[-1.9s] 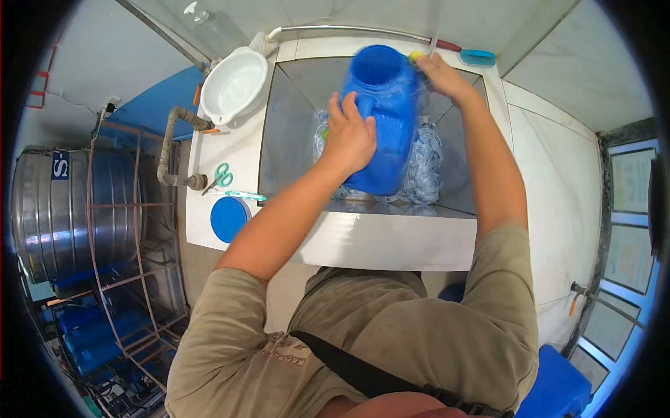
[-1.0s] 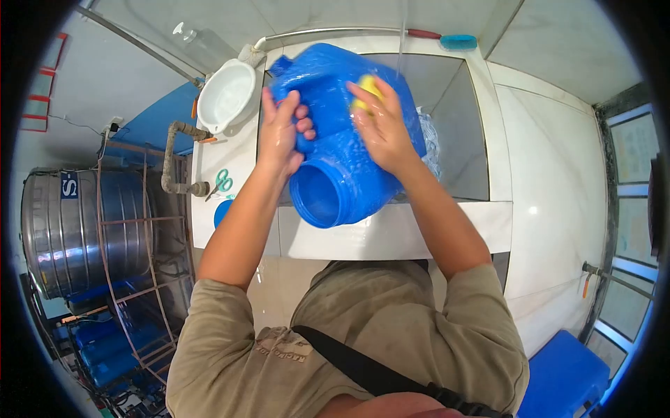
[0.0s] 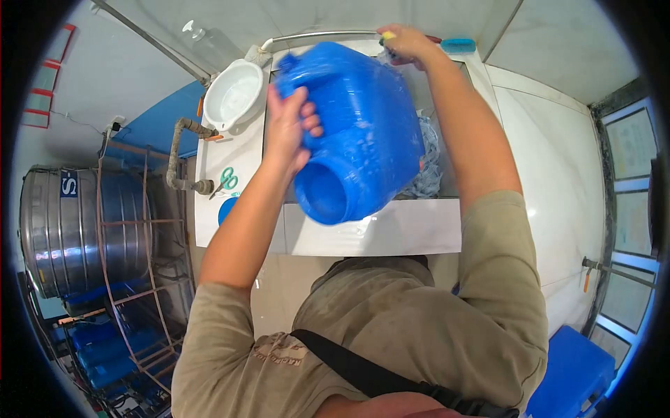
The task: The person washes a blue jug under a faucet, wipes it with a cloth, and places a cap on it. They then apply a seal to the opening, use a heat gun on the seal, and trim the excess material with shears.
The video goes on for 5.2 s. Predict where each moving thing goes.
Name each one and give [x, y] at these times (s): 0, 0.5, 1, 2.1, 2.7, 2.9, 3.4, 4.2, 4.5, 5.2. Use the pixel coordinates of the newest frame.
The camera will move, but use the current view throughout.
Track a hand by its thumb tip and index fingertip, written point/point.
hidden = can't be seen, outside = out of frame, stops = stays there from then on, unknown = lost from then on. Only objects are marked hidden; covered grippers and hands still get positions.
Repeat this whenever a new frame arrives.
blue plastic jug with red tie on handle: [351, 131] [404, 123] [404, 120] [411, 117] [389, 126] [365, 133] [344, 136] [410, 137] [423, 132] [472, 140]
yellow sponge: [388, 38] hidden hidden hidden hidden hidden [233, 101] stops
left hand: [305, 85]/[294, 82] [412, 62]/[398, 62] [416, 63]/[409, 60] [414, 59]/[403, 54] [408, 84]/[398, 83] [385, 103]/[375, 96] [344, 101]/[330, 93] [437, 80]/[428, 87] [438, 94]/[439, 72] [479, 77]/[468, 49]
right hand: [383, 36]/[379, 28] [391, 21]/[401, 25] [387, 22]/[396, 24] [391, 11]/[388, 13] [395, 16]/[400, 18] [343, 28]/[355, 38] [304, 35]/[315, 21] [422, 101]/[435, 101] [451, 107]/[464, 106] [540, 165]/[529, 163]

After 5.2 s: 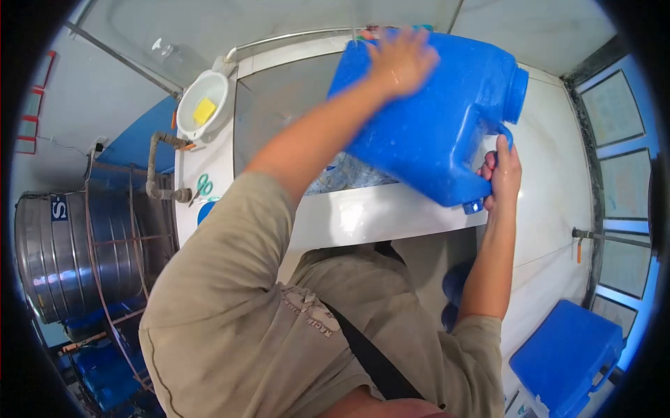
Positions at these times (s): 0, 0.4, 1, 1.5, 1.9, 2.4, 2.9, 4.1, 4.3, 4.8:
blue plastic jug with red tie on handle: [429, 117] [366, 111] [328, 115] [331, 117] [353, 112] [329, 118] [254, 55] [260, 62] [280, 73] [271, 57]
left hand: [429, 55]/[417, 30] [385, 97]/[341, 79] [317, 74]/[303, 69] [309, 64]/[296, 69] [375, 91]/[369, 87] [287, 88]/[293, 87] [196, 133]/[227, 129] [218, 125]/[241, 131] [230, 126]/[253, 133] [238, 124]/[264, 129]
right hand: [503, 132]/[493, 133] [392, 78]/[394, 76] [334, 37]/[342, 43] [331, 11]/[326, 13] outside [326, 109]/[318, 99] outside outside outside outside

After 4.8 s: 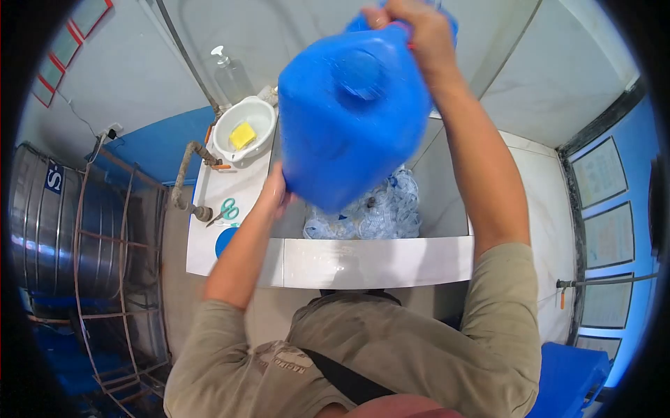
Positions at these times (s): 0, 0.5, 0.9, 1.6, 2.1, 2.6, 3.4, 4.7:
blue plastic jug with red tie on handle: [353, 110] [354, 106] [335, 103] [332, 129] [369, 158] [371, 150] [347, 134] [350, 143]
left hand: [291, 159]/[311, 170] [275, 144]/[293, 152] [171, 136]/[193, 132] [216, 107]/[232, 118] [265, 141]/[246, 111] [291, 177]/[279, 164] [271, 172]/[289, 185] [270, 163]/[287, 178]
right hand: [365, 25]/[387, 33] [381, 18]/[393, 26] [457, 80]/[445, 87] [384, 143]/[377, 145] [419, 105]/[419, 103] [366, 94]/[366, 93] [381, 39]/[389, 39] [382, 39]/[389, 46]

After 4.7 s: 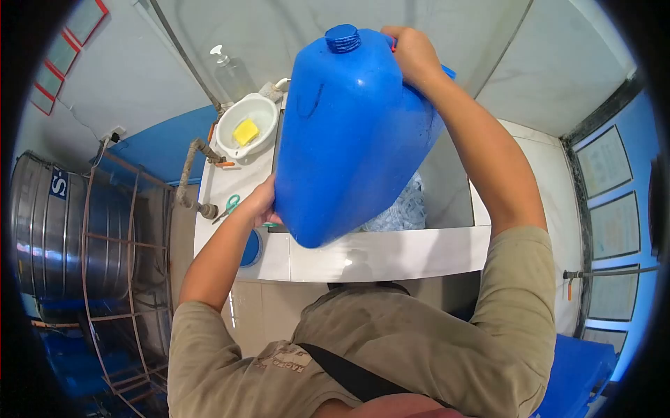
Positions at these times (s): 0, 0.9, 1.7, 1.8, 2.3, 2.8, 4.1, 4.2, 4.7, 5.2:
blue plastic jug with red tie on handle: [351, 136] [353, 131] [374, 157] [376, 160] [393, 161] [395, 164] [386, 157] [386, 159] [323, 73] [335, 93]
left hand: [273, 158]/[291, 173] [242, 133]/[258, 134] [288, 130]/[264, 94] [340, 148]/[322, 101] [391, 166]/[368, 127] [408, 169]/[384, 131] [369, 160]/[345, 128] [348, 153]/[323, 135] [236, 140]/[263, 141] [253, 153]/[278, 160]
right hand: [378, 31]/[386, 38] [418, 144]/[415, 140] unknown

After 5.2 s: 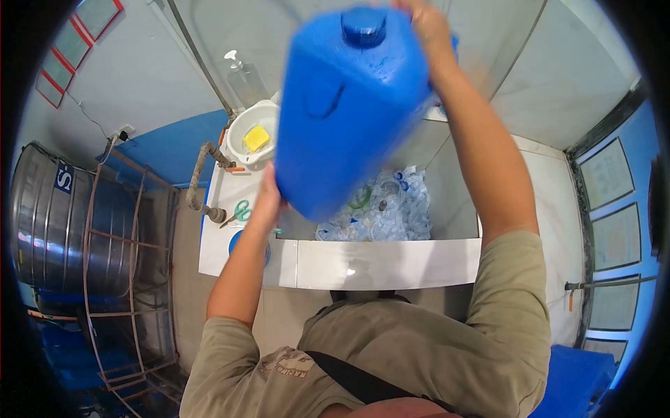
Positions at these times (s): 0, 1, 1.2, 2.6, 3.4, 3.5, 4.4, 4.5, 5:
blue plastic jug with red tie on handle: [351, 104] [354, 111] [361, 146] [342, 146] [356, 126] [355, 137] [563, 267] [563, 257] [587, 288]
left hand: [266, 159]/[290, 167] [263, 158]/[284, 155] [283, 168]/[302, 178] [229, 163]/[252, 160] [251, 131]/[253, 85] [266, 120]/[264, 73] [539, 229]/[542, 155] [550, 233]/[550, 161] [604, 304]/[603, 237]
right hand: [384, 14]/[394, 14] [376, 27]/[393, 29] [369, 45]/[391, 53] [399, 138]/[396, 137] [397, 157]/[403, 148] [419, 176]/[420, 166] [567, 329]/[567, 305] [536, 365]/[536, 356] [553, 410]/[558, 406]

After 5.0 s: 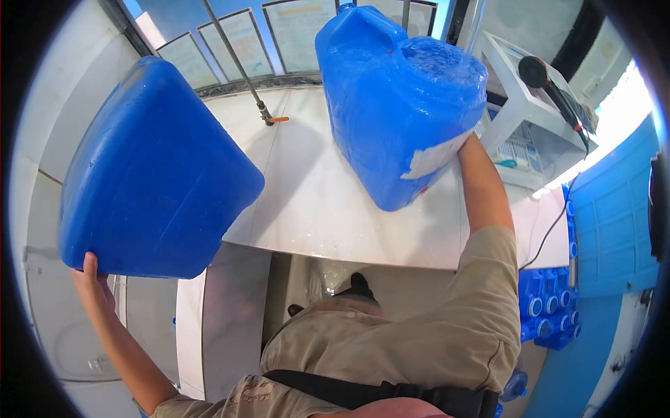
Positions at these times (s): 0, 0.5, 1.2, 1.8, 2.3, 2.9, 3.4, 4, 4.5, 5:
blue plastic jug with red tie on handle: [157, 178] [168, 188] [223, 166] [221, 180] [251, 156] [115, 220] [116, 218] [224, 139] [230, 125] [230, 125]
left hand: [87, 250]/[82, 234] [105, 236]/[91, 219] [181, 273]/[149, 227] [164, 245]/[129, 212] [176, 310]/[140, 307] [131, 306]/[135, 271] [128, 314]/[131, 279] [199, 169]/[149, 163] [217, 206]/[169, 189] [191, 393]/[175, 405]
right hand: [436, 115]/[432, 106] [441, 202]/[438, 206] [244, 120]/[250, 123] [279, 181]/[280, 177] [256, 158]/[246, 160] [80, 234]/[69, 207] [106, 219]/[99, 187] [269, 123]/[275, 127] [284, 113]/[286, 111] [217, 268]/[220, 264]

